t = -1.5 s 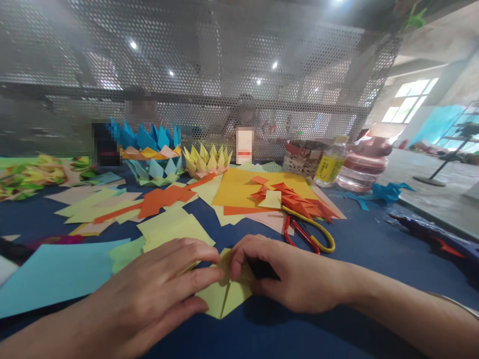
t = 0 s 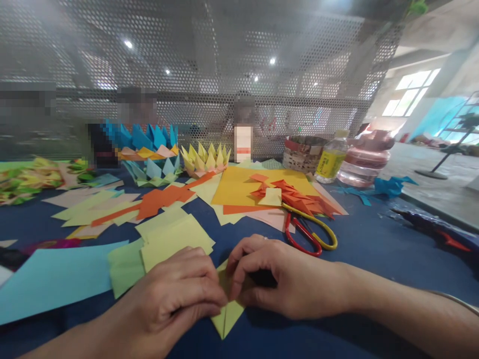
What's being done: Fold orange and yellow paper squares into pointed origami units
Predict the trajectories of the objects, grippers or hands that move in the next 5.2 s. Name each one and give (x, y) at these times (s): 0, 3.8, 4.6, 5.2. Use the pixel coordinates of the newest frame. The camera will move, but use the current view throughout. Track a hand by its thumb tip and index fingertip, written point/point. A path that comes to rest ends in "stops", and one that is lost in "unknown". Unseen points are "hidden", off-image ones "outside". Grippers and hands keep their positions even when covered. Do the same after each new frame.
folded yellow origami paper: (227, 304) (225, 292) (224, 297) (240, 292)
right hand: (239, 300)/(233, 313) (238, 302)/(234, 283) (249, 282)/(237, 282) (264, 277)/(235, 300)

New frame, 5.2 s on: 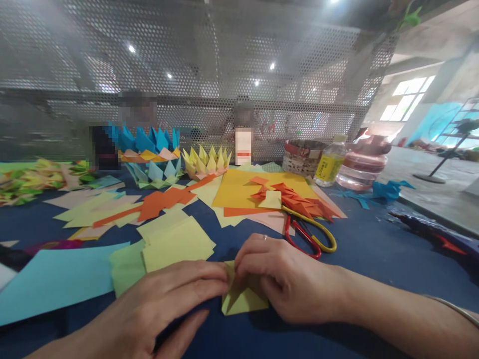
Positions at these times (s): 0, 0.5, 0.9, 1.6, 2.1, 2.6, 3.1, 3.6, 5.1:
folded yellow origami paper: (241, 294) (234, 287) (234, 284) (238, 286) (241, 289) (245, 287) (233, 283) (235, 282) (241, 281)
left hand: (199, 303)/(225, 285) (197, 308)/(235, 312) (204, 322)/(235, 312) (216, 346)/(238, 310) (210, 341)/(228, 317) (211, 341)/(229, 313) (214, 337)/(230, 300) (216, 344)/(232, 301) outside/(230, 312)
right hand: (264, 279)/(236, 302) (249, 297)/(246, 310) (247, 300)/(255, 320) (273, 290)/(249, 322) (275, 289)/(272, 322) (273, 275)/(255, 288) (247, 295)/(239, 304) (257, 286)/(249, 310) (264, 266)/(235, 279)

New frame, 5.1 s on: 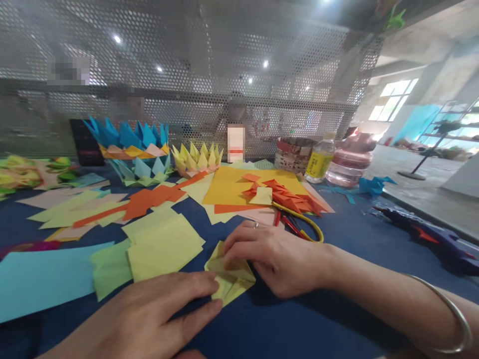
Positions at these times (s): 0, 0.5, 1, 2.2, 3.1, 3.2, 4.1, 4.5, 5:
folded yellow origami paper: (230, 275) (226, 267) (226, 269) (226, 267) (236, 270) (235, 271) (225, 266) stops
left hand: (203, 355)/(219, 306) (199, 341)/(218, 286) (200, 340)/(218, 295) outside/(220, 295) (206, 353)/(224, 290) (203, 355)/(223, 292) (193, 342)/(220, 285) (193, 343)/(219, 284) (196, 346)/(220, 287)
right hand: (253, 260)/(224, 274) (237, 278)/(230, 294) (240, 274)/(227, 287) (256, 279)/(235, 305) (261, 256)/(230, 269) (260, 254)/(232, 267) (239, 274)/(230, 288) (241, 273)/(231, 287) (246, 274)/(235, 294)

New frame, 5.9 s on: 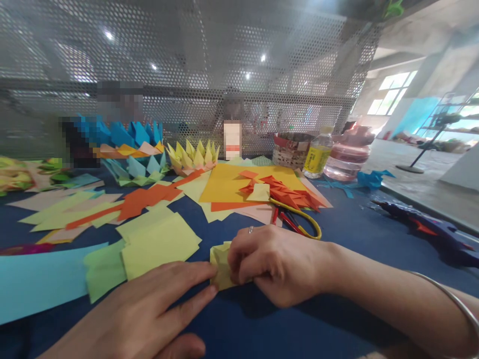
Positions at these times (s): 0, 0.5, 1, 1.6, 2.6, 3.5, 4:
folded yellow origami paper: (223, 266) (231, 266) (230, 265) (223, 256) (219, 256) (220, 256) (219, 250)
left hand: (199, 342)/(215, 292) (198, 343)/(214, 291) (197, 327)/(216, 286) (210, 243)/(215, 240) (211, 262)/(199, 282) (213, 255)/(209, 262) (205, 246)/(207, 254)
right hand: (256, 270)/(243, 298) (261, 243)/(230, 256) (233, 250)/(232, 244) (232, 242)/(240, 245) (227, 264)/(237, 263) (229, 258)/(234, 252) (224, 257)/(229, 253)

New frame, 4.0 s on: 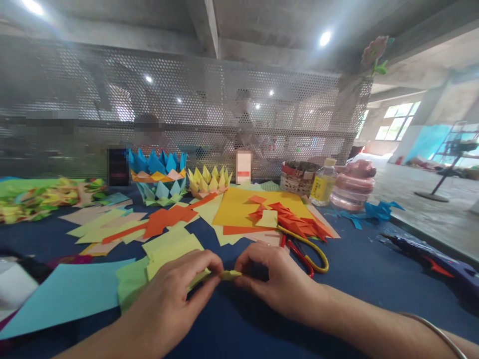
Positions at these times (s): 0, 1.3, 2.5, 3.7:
folded yellow origami paper: (230, 274) (230, 286) (227, 265) (227, 259)
left hand: (218, 270)/(219, 277) (229, 289)/(204, 313) (218, 267)/(196, 290) (221, 264)/(206, 277)
right hand: (234, 282)/(238, 278) (229, 301)/(243, 303) (235, 277)/(238, 278) (238, 265)/(241, 270)

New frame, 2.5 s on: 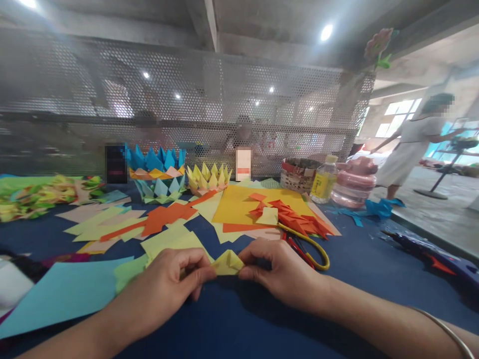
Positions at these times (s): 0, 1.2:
left hand: (218, 265)/(196, 288) (221, 262)/(206, 275)
right hand: (236, 276)/(239, 276) (238, 263)/(242, 269)

